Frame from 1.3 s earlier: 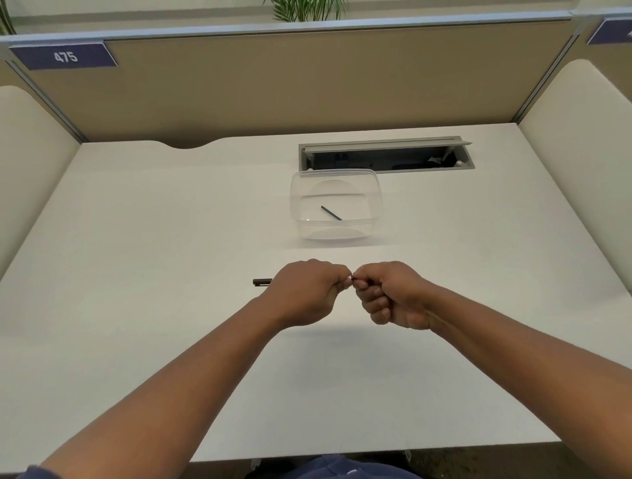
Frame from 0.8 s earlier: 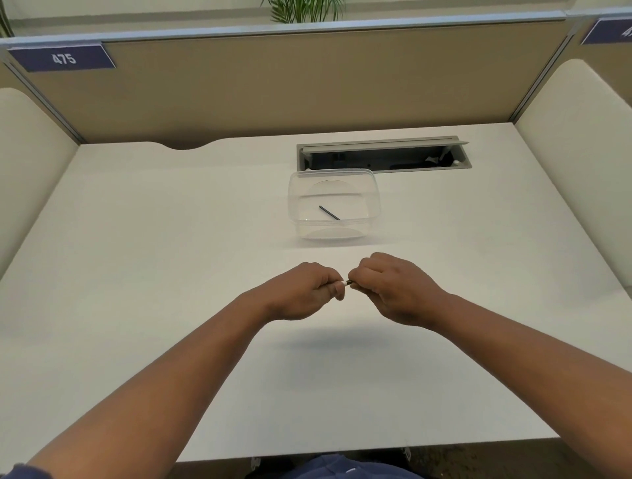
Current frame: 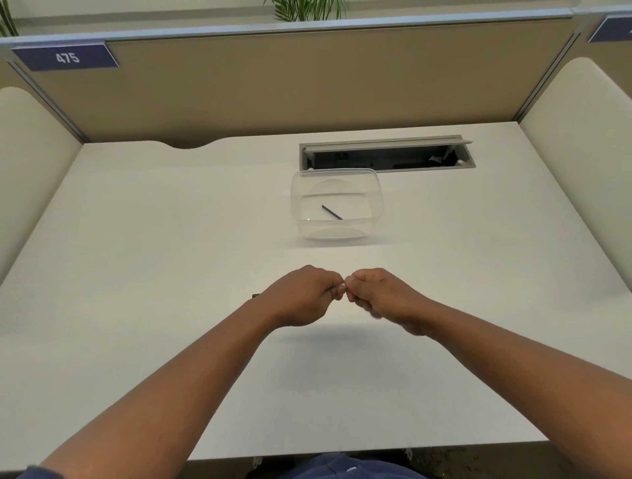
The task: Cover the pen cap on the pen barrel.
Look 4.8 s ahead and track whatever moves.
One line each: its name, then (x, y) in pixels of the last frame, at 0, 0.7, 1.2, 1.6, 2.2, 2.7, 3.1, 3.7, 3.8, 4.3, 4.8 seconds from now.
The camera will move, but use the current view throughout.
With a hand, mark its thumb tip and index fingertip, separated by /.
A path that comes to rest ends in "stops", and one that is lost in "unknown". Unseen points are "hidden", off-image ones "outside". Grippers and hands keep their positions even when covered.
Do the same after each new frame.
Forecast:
white pen with black cap: (316, 287) (315, 288) (318, 280) (318, 281) (318, 286) (323, 285) (337, 284) (326, 278) (326, 284) (335, 278) (335, 284)
left hand: (341, 285)/(336, 301) (341, 288)/(333, 304) (344, 278)/(345, 295) (343, 281)/(339, 299) (343, 283)/(341, 298) (346, 284)/(334, 297) (332, 282)/(327, 290) (295, 257)/(287, 252) (302, 260)/(289, 251) (308, 268)/(299, 265) (305, 287)/(300, 290)
right hand: (348, 282)/(355, 299) (350, 286)/(358, 300) (355, 277)/(357, 282) (351, 278)/(349, 293) (353, 278)/(355, 293) (358, 289)/(364, 293) (364, 285)/(368, 293) (362, 294)/(364, 303) (355, 306)/(358, 313) (369, 290)/(364, 290) (371, 281)/(368, 287)

